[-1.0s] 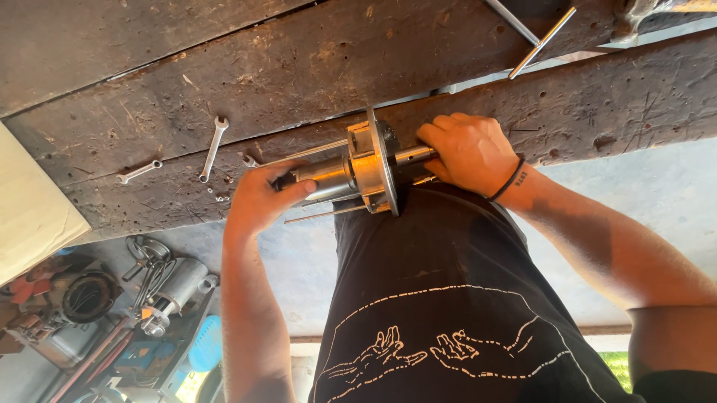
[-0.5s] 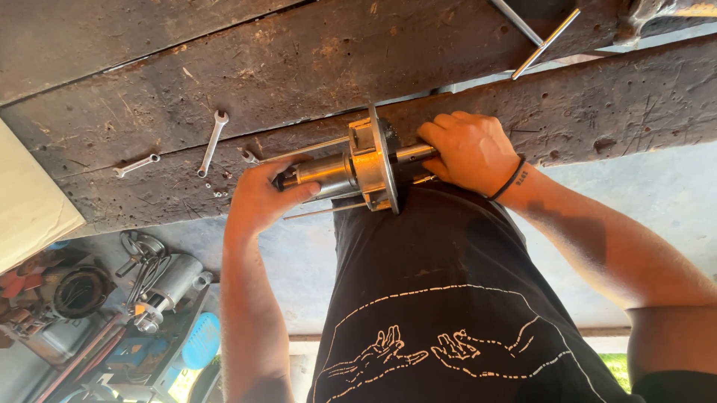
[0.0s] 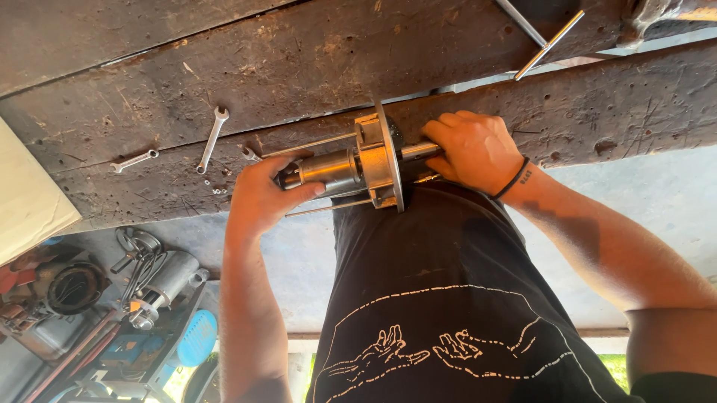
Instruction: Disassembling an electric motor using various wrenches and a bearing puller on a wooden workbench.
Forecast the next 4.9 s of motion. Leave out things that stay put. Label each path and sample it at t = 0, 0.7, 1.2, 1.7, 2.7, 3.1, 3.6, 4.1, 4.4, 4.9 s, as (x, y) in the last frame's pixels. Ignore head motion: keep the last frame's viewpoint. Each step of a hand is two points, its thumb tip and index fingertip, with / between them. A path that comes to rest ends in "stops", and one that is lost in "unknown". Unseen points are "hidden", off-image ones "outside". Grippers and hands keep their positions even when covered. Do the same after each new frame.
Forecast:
motor rotor assembly with end flange and long bolts: (372, 162) (382, 164) (386, 142) (378, 146) (384, 178) (398, 192) (411, 178) (410, 183) (413, 178) (412, 187)
left hand: (330, 190)/(302, 159) (336, 202)/(325, 150) unknown
right hand: (430, 161)/(437, 141) (419, 148)/(429, 147) (421, 168)/(423, 149) (416, 180)/(417, 155) (418, 174)/(430, 168) (431, 189)/(445, 183) (442, 186)/(453, 173) (435, 196)/(444, 190) (445, 186)/(461, 180) (446, 196)/(466, 188)

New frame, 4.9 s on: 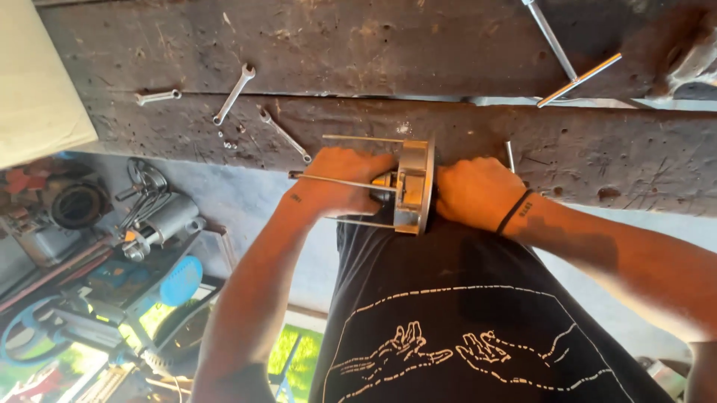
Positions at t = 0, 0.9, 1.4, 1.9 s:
motor rotor assembly with end flange and long bolts: (406, 186) (425, 195) (421, 190) (416, 189)
left hand: (375, 212)/(390, 172) (393, 179)/(405, 171) (384, 194)/(399, 164) (384, 211)/(393, 170)
right hand: (435, 202)/(456, 199) (433, 208)/(443, 200) (451, 202)/(469, 195) (452, 203)/(467, 193)

